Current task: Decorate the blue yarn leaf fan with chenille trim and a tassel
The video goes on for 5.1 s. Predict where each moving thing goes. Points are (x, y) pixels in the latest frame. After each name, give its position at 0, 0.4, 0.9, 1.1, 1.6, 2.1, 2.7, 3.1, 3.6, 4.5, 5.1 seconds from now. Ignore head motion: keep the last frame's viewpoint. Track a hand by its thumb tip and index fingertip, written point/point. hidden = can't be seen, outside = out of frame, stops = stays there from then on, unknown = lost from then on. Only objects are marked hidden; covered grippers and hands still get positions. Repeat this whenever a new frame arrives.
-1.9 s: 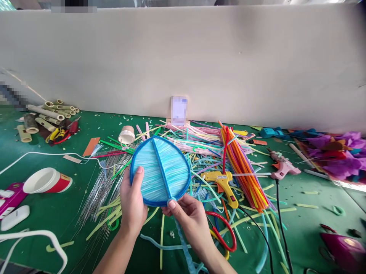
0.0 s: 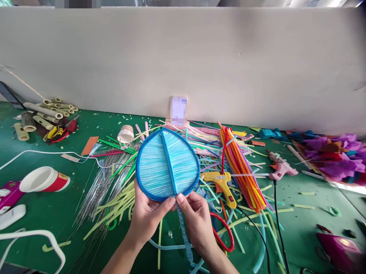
blue yarn leaf fan: (168, 167) (168, 167) (165, 164) (165, 166) (170, 170) (162, 158) (158, 160) (156, 163) (141, 170) (138, 184) (124, 172)
left hand: (178, 194)/(151, 168) (177, 194)/(152, 168) (170, 189)/(149, 165) (157, 183)/(151, 167) (164, 186)/(156, 170) (155, 170)/(164, 166) (140, 180)/(163, 174) (164, 185)/(168, 184) (154, 191)/(156, 191) (148, 219)/(146, 201) (133, 198)/(133, 190)
right hand: (177, 195)/(175, 203) (177, 195)/(175, 203) (183, 189)/(174, 199) (182, 189)/(169, 202) (173, 192)/(168, 209) (170, 199)/(158, 211) (171, 197)/(168, 212) (168, 199)/(166, 213) (156, 208)/(149, 214) (168, 214)/(163, 213) unknown

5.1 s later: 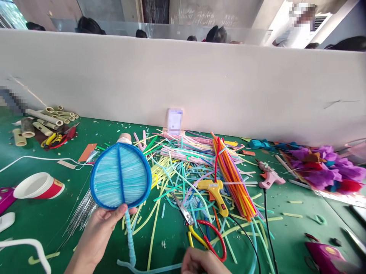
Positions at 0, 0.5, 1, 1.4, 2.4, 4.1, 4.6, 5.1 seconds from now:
blue yarn leaf fan: (121, 178) (144, 182) (144, 192) (136, 194) (158, 222) stops
light blue chenille stem: hidden hidden hidden hidden (171, 189) (172, 196) (193, 179) (195, 178)
left hand: (128, 204)/(129, 197) (149, 203)/(148, 204) (140, 211)/(140, 211) (131, 214)/(131, 217) (160, 192)/(167, 198) unknown

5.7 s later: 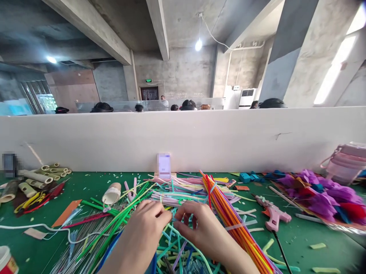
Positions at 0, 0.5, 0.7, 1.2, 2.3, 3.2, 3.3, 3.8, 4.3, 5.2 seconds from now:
light blue chenille stem: (173, 218) (175, 221) (176, 221) (181, 210) (170, 221) (175, 210) (175, 217) (178, 210) (177, 233) (177, 211)
left hand: (159, 221)/(166, 227) (163, 218)/(171, 226) (166, 219)/(173, 226) (172, 210)/(172, 217) (156, 216)/(168, 224) (169, 209)/(173, 215) (168, 212)/(174, 220) (175, 208)/(176, 217) (169, 224)/(174, 240) (174, 213)/(174, 224)
right hand: (177, 224)/(175, 225) (180, 225)/(178, 228) (182, 229)/(180, 233) (186, 211)/(188, 216) (174, 228)/(175, 231) (177, 210)/(178, 216) (180, 220)/(182, 226) (180, 205)/(181, 212) (183, 240)/(184, 244) (178, 206)/(180, 215)

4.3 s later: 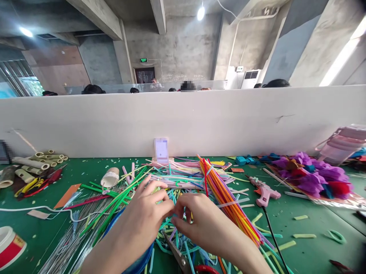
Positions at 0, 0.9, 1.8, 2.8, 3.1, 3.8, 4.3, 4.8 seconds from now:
light blue chenille stem: (173, 211) (172, 192) (172, 198) (169, 202) (173, 190) (172, 188) (174, 192) (132, 223)
left hand: (165, 204)/(170, 217) (169, 194)/(170, 203) (163, 197)/(169, 201) (166, 197)/(169, 202) (170, 188)/(172, 195) (167, 186)/(167, 191) (170, 192)/(169, 200) (135, 218)/(133, 225)
right hand: (178, 217)/(179, 221) (174, 188)/(176, 195) (177, 204)/(175, 208) (171, 203)/(171, 209) (174, 189)/(175, 194) (171, 191)/(174, 198) (175, 189)/(175, 197) (159, 201)/(160, 200)

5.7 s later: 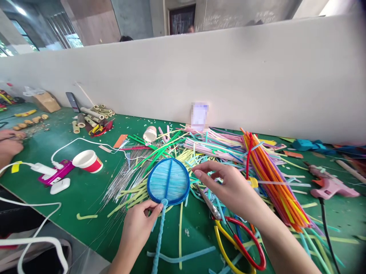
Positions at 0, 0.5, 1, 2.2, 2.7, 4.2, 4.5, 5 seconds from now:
light blue chenille stem: (164, 202) (167, 204) (204, 177) (227, 160) (243, 147) (238, 147) (246, 148) (177, 178)
left hand: (165, 203)/(161, 216) (164, 203)/(163, 212) (205, 176)/(203, 182) (226, 158)/(222, 165) (240, 150)/(239, 154) (234, 143)/(230, 146) (241, 150)/(240, 154) (178, 179)/(173, 185)
right hand: (196, 170)/(192, 173) (190, 181)/(187, 183) (207, 181)/(209, 185) (228, 160)/(227, 164) (249, 142)/(244, 148) (245, 148)/(239, 155) (256, 142)/(250, 150) (216, 152)/(196, 162)

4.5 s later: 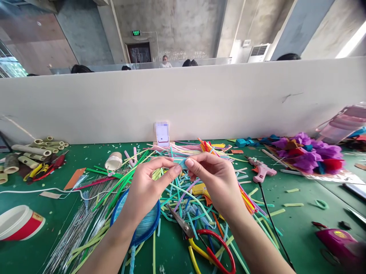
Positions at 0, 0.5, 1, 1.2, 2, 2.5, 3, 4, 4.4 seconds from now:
light blue chenille stem: (183, 164) (137, 209) (130, 246) (132, 246) (173, 209) (171, 209) (158, 198) (159, 208) (159, 206)
scissors with red and yellow handles: (194, 239) (194, 239) (194, 239) (194, 239) (194, 239) (194, 239) (198, 244) (185, 229) (186, 235)
left hand: (181, 167)/(182, 170) (136, 210)/(134, 219) (130, 243)/(127, 263) (131, 243)/(128, 263) (176, 212)/(172, 217) (171, 206)/(170, 217) (160, 200)/(159, 210) (158, 206)/(157, 216) (159, 207)/(158, 215)
right hand: (185, 160)/(186, 166) (158, 175)/(149, 187) (156, 180)/(147, 194) (150, 186)/(144, 199) (173, 204)/(175, 211) (180, 203)/(180, 212) (209, 271)/(196, 241) (175, 249)/(180, 224) (180, 244)/(180, 229)

